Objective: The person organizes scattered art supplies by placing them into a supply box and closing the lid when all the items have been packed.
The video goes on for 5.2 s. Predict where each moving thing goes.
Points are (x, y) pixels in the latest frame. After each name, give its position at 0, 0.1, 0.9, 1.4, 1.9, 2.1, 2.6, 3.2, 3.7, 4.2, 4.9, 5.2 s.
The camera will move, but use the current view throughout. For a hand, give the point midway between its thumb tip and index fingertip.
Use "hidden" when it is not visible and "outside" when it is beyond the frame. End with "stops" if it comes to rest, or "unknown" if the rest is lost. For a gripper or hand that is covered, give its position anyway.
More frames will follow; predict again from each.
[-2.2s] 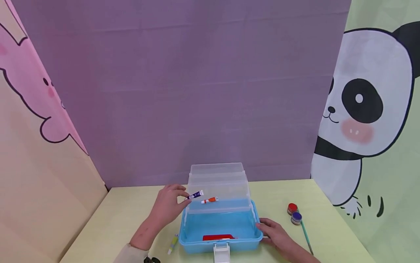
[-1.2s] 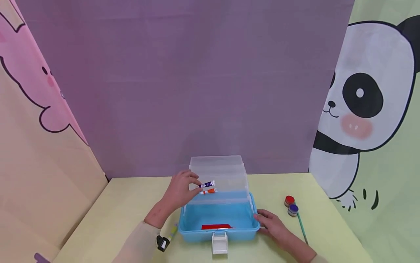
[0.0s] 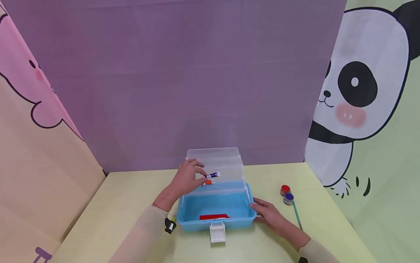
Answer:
purple paint tube: (213, 175) (214, 175) (219, 174) (224, 173) (225, 183) stops
left hand: (202, 177) (202, 177) (208, 176) (212, 175) (213, 173) (211, 173) (205, 177) (194, 185) (179, 194) (167, 208) (162, 226) (161, 228)

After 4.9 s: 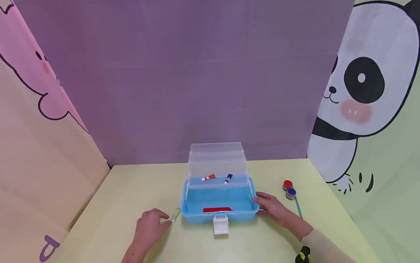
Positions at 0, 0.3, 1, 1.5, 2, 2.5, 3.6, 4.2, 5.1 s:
yellow paint tube: (176, 215) (176, 215) (176, 215) (176, 215) (176, 215) (176, 213) (163, 203) (165, 189) (188, 164)
left hand: (166, 218) (165, 220) (164, 223) (166, 223) (165, 223) (169, 220) (154, 207) (155, 193) (177, 169)

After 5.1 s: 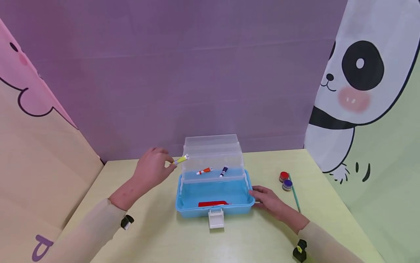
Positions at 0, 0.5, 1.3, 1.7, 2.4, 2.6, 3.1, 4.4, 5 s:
yellow paint tube: (181, 159) (192, 150) (214, 148) (223, 151) (234, 157) (234, 158) (232, 160) (233, 170) (233, 170)
left hand: (170, 165) (180, 155) (202, 152) (211, 154) (222, 158) (222, 159) (221, 162) (206, 164) (175, 174)

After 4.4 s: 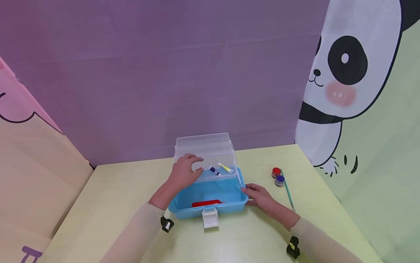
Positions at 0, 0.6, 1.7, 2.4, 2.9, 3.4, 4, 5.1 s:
left hand: (198, 165) (167, 176) (170, 191) stops
right hand: (236, 186) (235, 186) (236, 185) (236, 185) (258, 171) (276, 178) (274, 180) (272, 174)

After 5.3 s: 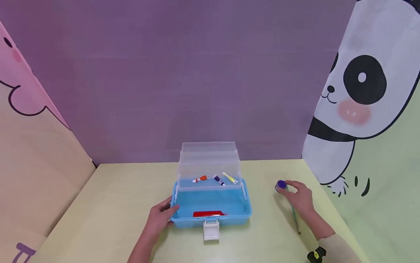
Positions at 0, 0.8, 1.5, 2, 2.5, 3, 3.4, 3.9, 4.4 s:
purple-lidded paint jar: (280, 186) (260, 168) (251, 158) (245, 153) (237, 151) (235, 151) (234, 153) (234, 152) (230, 157)
right hand: (273, 183) (254, 166) (245, 157) (239, 153) (232, 151) (229, 150) (229, 153) (228, 151) (232, 148)

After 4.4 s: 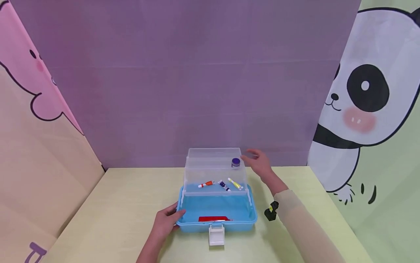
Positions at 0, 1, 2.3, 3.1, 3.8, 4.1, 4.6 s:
red-lidded paint jar: (289, 192) (289, 192) (288, 194) (288, 193) (283, 180) (273, 173) (264, 167)
right hand: (238, 154) (273, 172) (278, 191) (279, 190) (273, 177) (266, 171) (256, 164)

